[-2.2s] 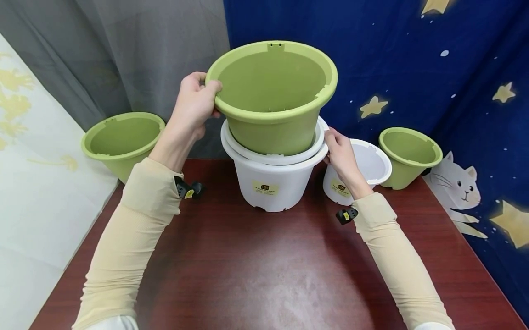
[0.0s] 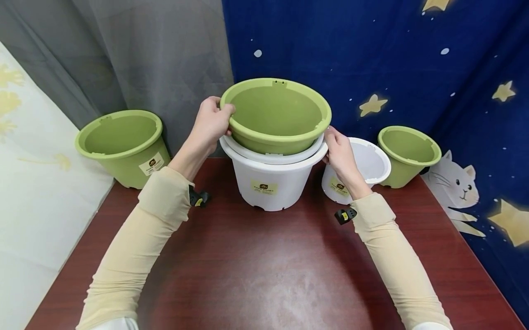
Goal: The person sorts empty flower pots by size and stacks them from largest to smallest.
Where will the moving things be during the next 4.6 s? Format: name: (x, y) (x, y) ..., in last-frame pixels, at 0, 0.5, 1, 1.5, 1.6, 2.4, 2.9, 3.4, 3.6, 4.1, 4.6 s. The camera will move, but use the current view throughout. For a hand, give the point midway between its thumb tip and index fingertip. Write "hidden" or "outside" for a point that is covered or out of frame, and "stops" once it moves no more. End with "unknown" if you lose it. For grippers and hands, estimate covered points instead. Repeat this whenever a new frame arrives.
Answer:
left hand: (225, 104) (225, 107) (226, 109) (227, 110) (227, 111) (214, 104) (196, 97) (170, 102) (162, 104) (141, 108) (124, 113)

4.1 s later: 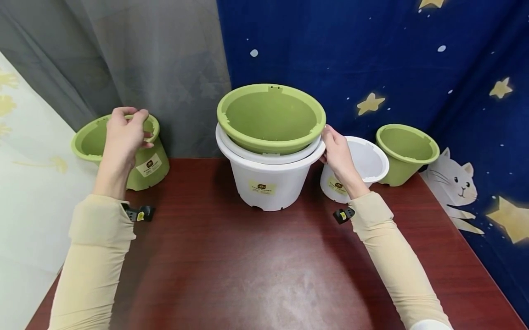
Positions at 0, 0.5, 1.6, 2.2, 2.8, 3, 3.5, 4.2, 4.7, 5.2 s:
medium green flower pot with label: (134, 158) (134, 158) (134, 158) (134, 158) (134, 158) (134, 158) (122, 152) (121, 153) (116, 151) (115, 149)
left hand: (137, 110) (119, 115) (83, 141) (76, 152) (80, 154) (83, 153) (84, 151) (83, 151) (80, 152) (76, 151)

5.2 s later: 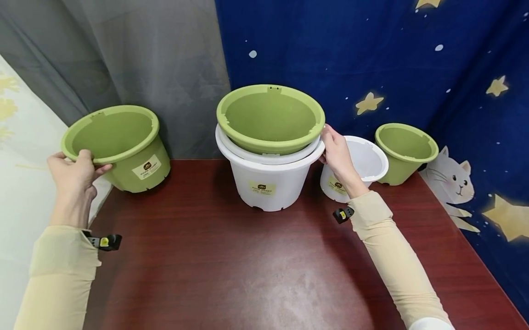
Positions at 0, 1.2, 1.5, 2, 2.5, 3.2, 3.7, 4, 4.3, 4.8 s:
medium green flower pot with label: (118, 148) (128, 134) (129, 132) (129, 124) (125, 114) (125, 99) (126, 85) (126, 75) (124, 71) (130, 61)
left hand: (76, 153) (81, 139) (80, 135) (77, 126) (69, 118) (67, 102) (64, 90) (61, 81) (52, 76) (51, 64)

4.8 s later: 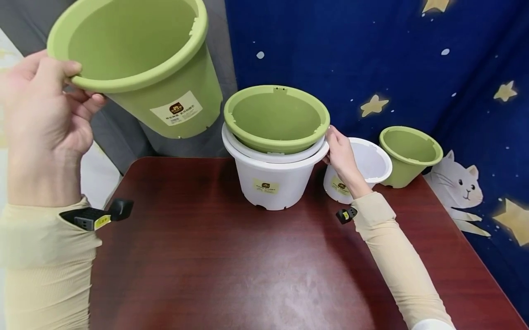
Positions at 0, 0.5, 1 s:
medium green flower pot with label: (142, 60) (158, 53) (182, 51)
left hand: (69, 60) (82, 46) (110, 41)

